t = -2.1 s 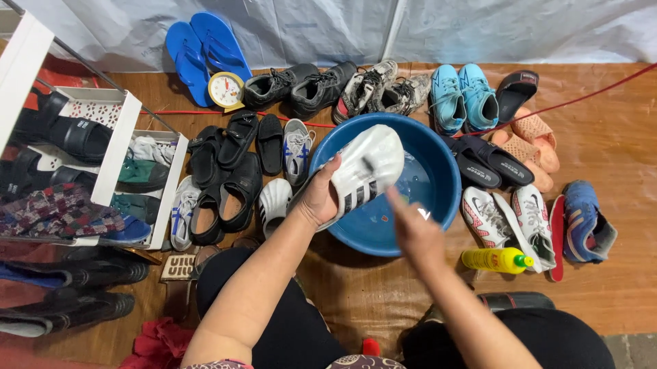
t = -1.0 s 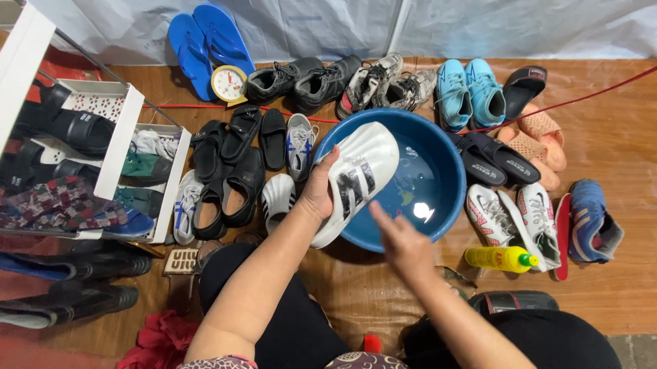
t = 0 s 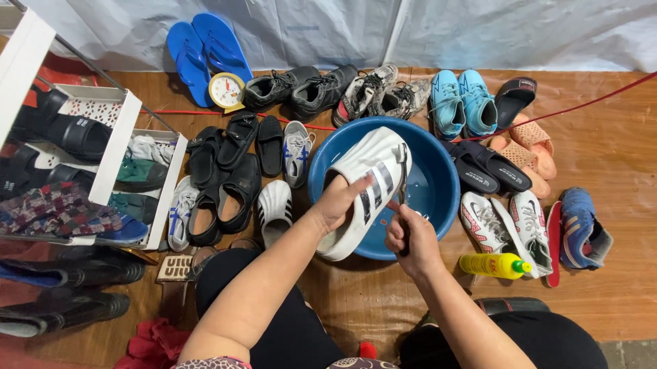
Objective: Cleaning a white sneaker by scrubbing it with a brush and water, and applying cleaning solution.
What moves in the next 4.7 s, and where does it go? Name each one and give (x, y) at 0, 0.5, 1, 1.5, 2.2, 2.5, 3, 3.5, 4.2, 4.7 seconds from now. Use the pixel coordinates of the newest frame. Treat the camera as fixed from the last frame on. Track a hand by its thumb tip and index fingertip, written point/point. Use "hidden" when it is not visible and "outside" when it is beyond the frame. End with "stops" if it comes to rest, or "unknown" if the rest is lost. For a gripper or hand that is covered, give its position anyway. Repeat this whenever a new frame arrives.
white slip-on sneaker with black stripes: (361, 188) (350, 183) (351, 188) (355, 190) (345, 183) (344, 182) (346, 189) (341, 178) (350, 177) (356, 186)
small dark scrubbing brush: (403, 184) (395, 185) (414, 173) (401, 192) (379, 188) (365, 200) (357, 213) (361, 213) (374, 191) (378, 188)
left hand: (370, 174)/(372, 169) (326, 145)/(343, 154) (327, 150)/(344, 161) (332, 155)/(347, 164) (322, 145)/(334, 153) (318, 144)/(333, 151) (327, 150)/(336, 158) (314, 139)/(342, 139) (304, 144)/(358, 138) (325, 154)/(377, 150)
right hand: (405, 204)/(389, 198) (407, 210)/(403, 195) (422, 200)/(419, 189) (410, 209)/(407, 199) (392, 211)/(388, 202) (383, 220)/(379, 210) (380, 225)/(378, 215) (386, 224)/(384, 215) (393, 210)/(392, 201) (397, 208)/(397, 199)

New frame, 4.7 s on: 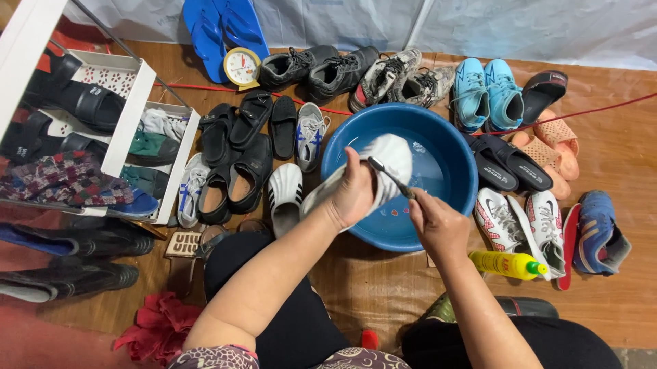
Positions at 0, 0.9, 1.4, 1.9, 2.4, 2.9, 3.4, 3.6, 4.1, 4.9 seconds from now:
white slip-on sneaker with black stripes: (372, 176) (360, 176) (348, 170) (359, 174) (358, 173) (360, 171) (355, 165) (369, 176) (368, 163) (372, 155)
small dark scrubbing brush: (393, 179) (393, 179) (395, 185) (399, 183) (398, 188) (399, 186) (398, 193) (403, 179) (413, 175) (430, 181)
left hand: (343, 141)/(395, 140) (367, 153)/(394, 154) (388, 219)/(380, 194) (386, 208)/(376, 206) (378, 208)/(376, 205) (378, 209)/(374, 208) (376, 204)/(371, 205) (382, 212)/(378, 214) (384, 201)/(383, 205) (381, 192)/(382, 197)
right hand: (411, 201)/(411, 191) (410, 202)/(411, 193) (415, 204)/(418, 195) (418, 203)/(420, 194) (417, 208)/(419, 200) (418, 208)/(419, 199) (419, 212)/(420, 203) (422, 201)/(422, 193) (425, 203)/(426, 195) (435, 194)/(437, 188)

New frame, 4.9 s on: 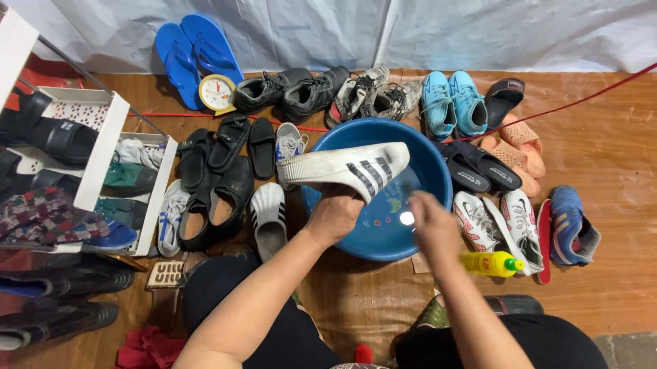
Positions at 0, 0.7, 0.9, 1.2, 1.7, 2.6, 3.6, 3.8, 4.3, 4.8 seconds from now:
small dark scrubbing brush: (404, 190) (404, 192) (394, 196) (368, 196) (406, 187) (400, 187) (380, 197) (416, 172) (409, 174) (378, 190)
left hand: (359, 203)/(360, 208) (357, 207)/(352, 217) (360, 208)/(349, 217) (362, 204)/(350, 212) (364, 199)/(351, 207) (365, 195)/(355, 198) (355, 208)/(357, 174) (352, 207)/(351, 168) (345, 209)/(353, 169) (339, 206)/(352, 175)
right hand: (410, 202)/(412, 195) (408, 207)/(410, 202) (397, 212)/(399, 206) (386, 219)/(388, 214) (406, 207)/(407, 200) (403, 207)/(405, 202) (392, 214)/(393, 212) (415, 200)/(417, 200) (411, 201)/(413, 200) (392, 211)/(395, 210)

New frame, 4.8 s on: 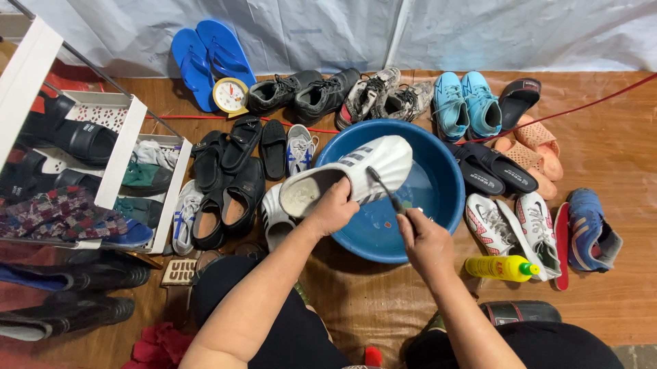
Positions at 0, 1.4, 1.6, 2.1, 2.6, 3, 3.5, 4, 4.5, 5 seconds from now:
white slip-on sneaker with black stripes: (351, 174) (352, 181) (352, 177) (353, 175) (347, 177) (349, 184) (344, 178) (331, 175) (329, 172) (326, 172)
small dark scrubbing brush: (388, 192) (425, 172) (386, 203) (374, 198) (408, 178) (399, 184) (364, 201) (366, 205) stops
left hand: (348, 207)/(361, 177) (351, 211)/(361, 173) (355, 207)/(359, 168) (354, 204)/(353, 166) (352, 201)/(347, 164) (344, 183)/(349, 157) (312, 145)/(353, 139) (310, 154)/(347, 143) (302, 154)/(339, 136) (304, 153)/(330, 135)
right hand: (402, 212)/(405, 211) (427, 198)/(429, 199) (396, 214)/(398, 212) (389, 215)/(391, 218) (410, 203)/(410, 205) (401, 210)/(402, 214) (377, 223)/(380, 229) (380, 223)/(390, 233) stops

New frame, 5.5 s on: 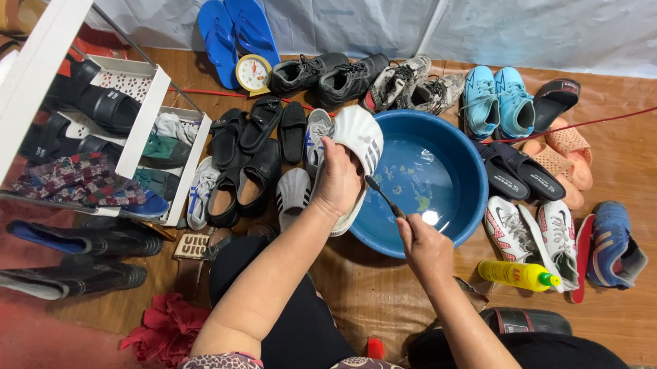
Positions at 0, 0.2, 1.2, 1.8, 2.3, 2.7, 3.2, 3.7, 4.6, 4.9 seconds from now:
white slip-on sneaker with black stripes: (353, 160) (354, 152) (373, 167) (379, 167) (377, 167) (380, 161) stops
small dark scrubbing brush: (387, 198) (378, 211) (385, 198) (414, 186) (436, 169) (429, 172) (434, 172) (417, 184) (424, 178) (416, 179)
left hand: (320, 137)/(352, 122) (307, 128)/(345, 114) (322, 131)/(367, 124) (358, 143)/(373, 137) (373, 158)/(369, 142) (364, 147)/(370, 136) (347, 144)/(371, 136) (346, 144)/(378, 139) (359, 156)/(386, 149) (352, 152)/(384, 145)
right hand: (396, 219)/(407, 229) (391, 233)/(400, 241) (398, 218)/(402, 224) (417, 204)/(421, 212) (432, 198)/(433, 205) (428, 199)/(430, 208) (433, 199)/(434, 212) (424, 203)/(426, 217) (428, 200)/(428, 214) (425, 203)/(424, 218)

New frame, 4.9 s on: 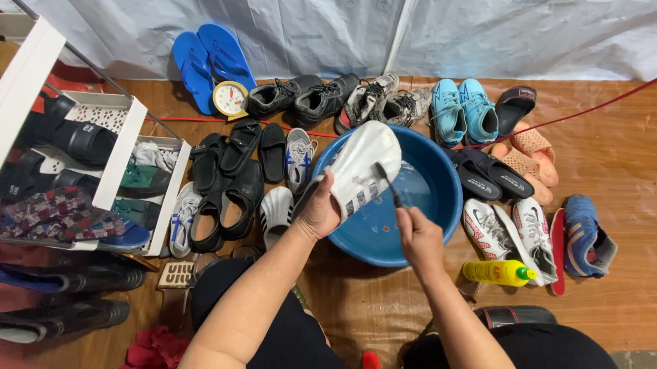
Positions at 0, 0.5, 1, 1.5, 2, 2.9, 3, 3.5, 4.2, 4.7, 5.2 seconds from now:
white slip-on sneaker with black stripes: (355, 173) (361, 176) (356, 178) (346, 176) (340, 181) (336, 181) (333, 178) (309, 162) (339, 186) (362, 201) (363, 201)
small dark scrubbing brush: (390, 186) (421, 174) (415, 175) (426, 170) (414, 180) (387, 189) (395, 184) (408, 184) (414, 189) (402, 166) (410, 168)
left hand: (325, 165)/(356, 155) (323, 165)/(356, 157) (334, 173)/(354, 167) (376, 230)/(364, 203) (378, 234)/(362, 203) (372, 234)/(357, 179) (361, 228)/(356, 187) (336, 195)/(323, 193) (330, 192)/(331, 186) (357, 196)/(352, 194) (358, 196)/(352, 194)
right hand: (401, 208)/(402, 223) (420, 200)/(413, 217) (418, 200)/(411, 219) (427, 198)/(417, 216) (414, 204)/(417, 222) (392, 212)/(396, 230) (396, 209)/(399, 228) (414, 209)/(416, 210) (430, 208)/(430, 204) (424, 186)/(420, 175) (433, 190)/(435, 186)

